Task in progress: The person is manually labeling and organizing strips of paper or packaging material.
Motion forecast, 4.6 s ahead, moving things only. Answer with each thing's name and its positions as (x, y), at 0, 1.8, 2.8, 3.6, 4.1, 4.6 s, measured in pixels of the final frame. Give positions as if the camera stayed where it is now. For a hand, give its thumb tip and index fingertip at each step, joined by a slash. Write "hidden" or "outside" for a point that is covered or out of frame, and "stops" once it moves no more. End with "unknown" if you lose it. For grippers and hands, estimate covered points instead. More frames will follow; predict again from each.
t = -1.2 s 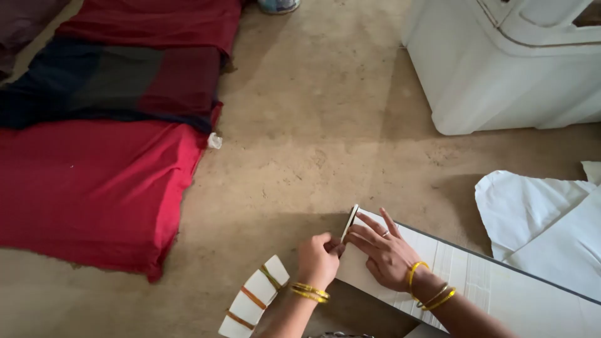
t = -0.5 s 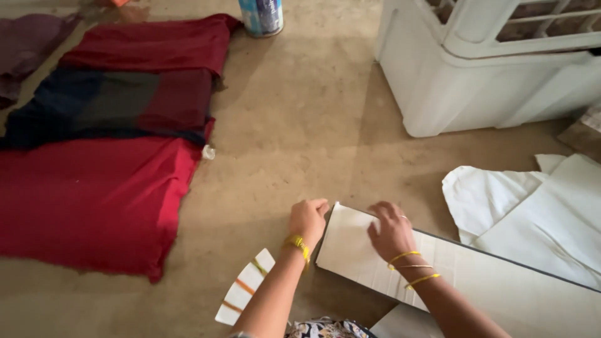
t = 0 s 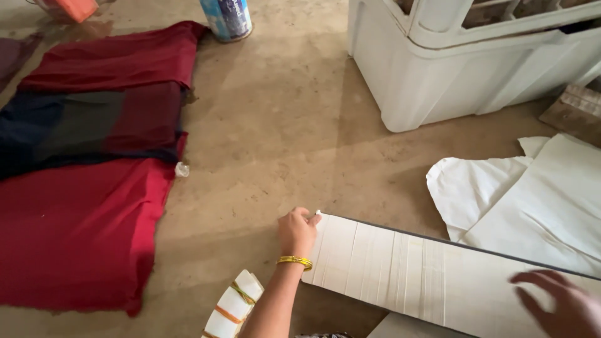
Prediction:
long dark tray packed with white paper blanks: (451, 286) (425, 272) (421, 266) (426, 267) (436, 277) (500, 303)
rubber-banded block of paper blanks: (232, 308) (237, 235) (261, 180) (347, 238) (376, 208) (421, 234)
left hand: (319, 216)/(308, 215) (253, 252)/(238, 216) (288, 191)/(248, 162) (356, 246)/(353, 209) (395, 252)/(393, 216) (432, 257)/(425, 212)
right hand: (513, 290)/(514, 279) (549, 293)/(575, 309) (541, 298)/(567, 301) (548, 302)/(567, 310) (552, 309)/(576, 311) outside

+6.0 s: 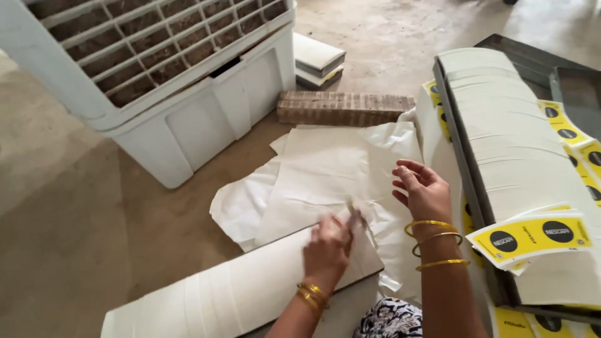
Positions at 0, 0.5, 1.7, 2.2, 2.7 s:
long dark tray packed with white paper blanks: (249, 286) (249, 286) (249, 263) (260, 274) (273, 286)
rubber-banded block of paper blanks: (351, 221) (356, 218) outside stops
left hand: (347, 226)/(347, 195) (350, 245)/(343, 219) (79, 330)/(75, 332) (92, 333)/(91, 337) (127, 318)/(134, 306)
right hand: (401, 168)/(399, 164) (410, 171)/(405, 166) (352, 209)/(366, 205) (356, 210)/(378, 195) (359, 217)/(377, 210)

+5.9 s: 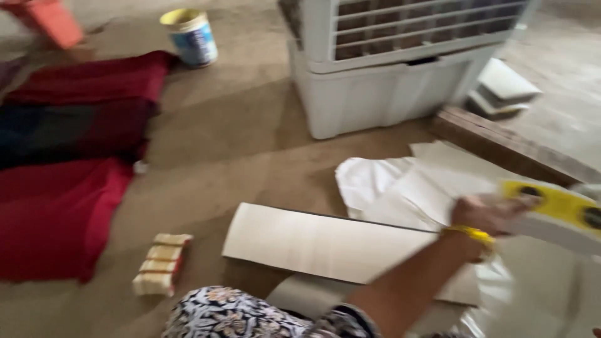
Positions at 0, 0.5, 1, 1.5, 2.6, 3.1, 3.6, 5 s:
thick stack of yellow printed cup blanks: (556, 211) (288, 182) (281, 181) (284, 180) (291, 183) stops
thin bunch of yellow printed cup blanks: hidden hidden hidden hidden outside outside (180, 334) (194, 222)
left hand: (512, 204)/(499, 209) (275, 177)/(270, 183) (265, 186)/(258, 177) (272, 183)/(269, 169) outside/(167, 333) outside/(135, 337) outside/(161, 315) (189, 220)/(190, 226)

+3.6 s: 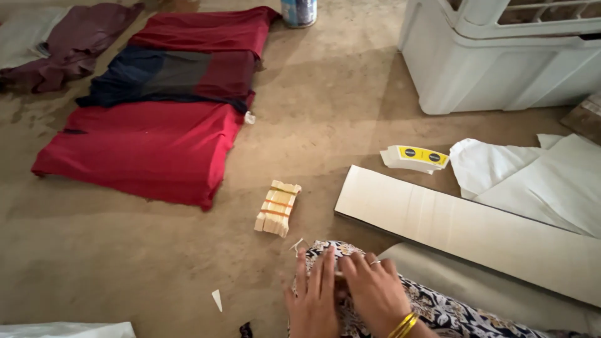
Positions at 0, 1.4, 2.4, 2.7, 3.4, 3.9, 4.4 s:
thin bunch of yellow printed cup blanks: (338, 276) (325, 175) (345, 175) (346, 180) (340, 185) (338, 190) hidden
left hand: (340, 292)/(331, 253) (320, 172)/(319, 178) (340, 180)/(339, 182) (338, 191)/(339, 192) (335, 197)/(333, 199) (337, 205)/(330, 207) (298, 197)/(278, 176)
right hand: (348, 286)/(345, 261) (354, 183)/(343, 171) (361, 189)/(343, 173) (363, 192)/(345, 174) (348, 167)/(342, 166) (344, 171)/(345, 173) (389, 190)/(383, 177)

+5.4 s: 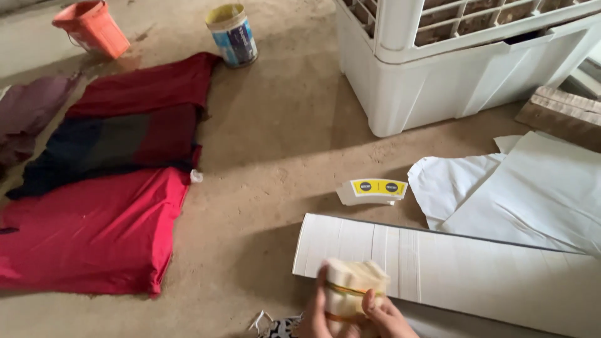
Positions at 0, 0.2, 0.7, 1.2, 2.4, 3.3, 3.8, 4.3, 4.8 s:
long dark tray packed with white paper blanks: (451, 272) (451, 272) (446, 281) (442, 278) (435, 288) (432, 260) (427, 277) (431, 278) (436, 274)
rubber-banded block of paper blanks: (352, 293) (266, 244) (273, 204) (310, 252) (235, 253) stops
left hand: (344, 312)/(317, 270) (272, 254)/(237, 227) (291, 224)/(276, 193) (309, 264)/(312, 229) (306, 234)/(288, 238) (302, 218)/(284, 214) (321, 224)/(312, 218) (312, 222)/(323, 219) (310, 222)/(321, 222)
right hand: (371, 298)/(362, 287) (423, 302)/(427, 258) (548, 310)/(543, 267) (531, 312)/(539, 263) (566, 298)/(596, 318) (570, 276)/outside (547, 273)/(592, 264) (438, 235)/(431, 222) (361, 226)/(365, 221)

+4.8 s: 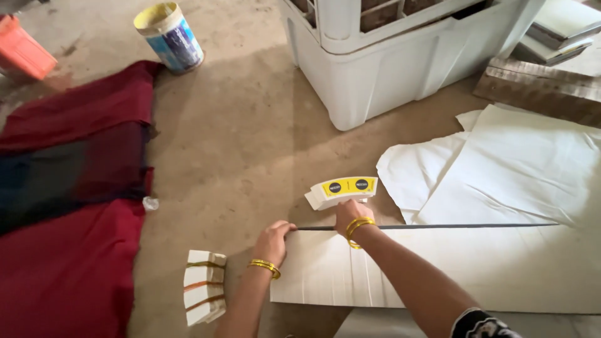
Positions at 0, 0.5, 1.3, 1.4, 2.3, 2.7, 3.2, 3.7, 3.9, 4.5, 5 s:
thin bunch of yellow printed cup blanks: hidden hidden hidden hidden hidden outside outside outside outside (255, 287) (266, 266)
left hand: (284, 234)/(295, 231) (304, 243)/(303, 219) (344, 180)/(342, 183) (342, 192)/(341, 185) unknown
right hand: (339, 225)/(342, 219) (353, 223)/(350, 213) (447, 260)/(447, 246) (449, 262)/(448, 246) outside outside outside outside (292, 297)/(285, 277) (295, 291)/(266, 278) (298, 294)/(264, 280)

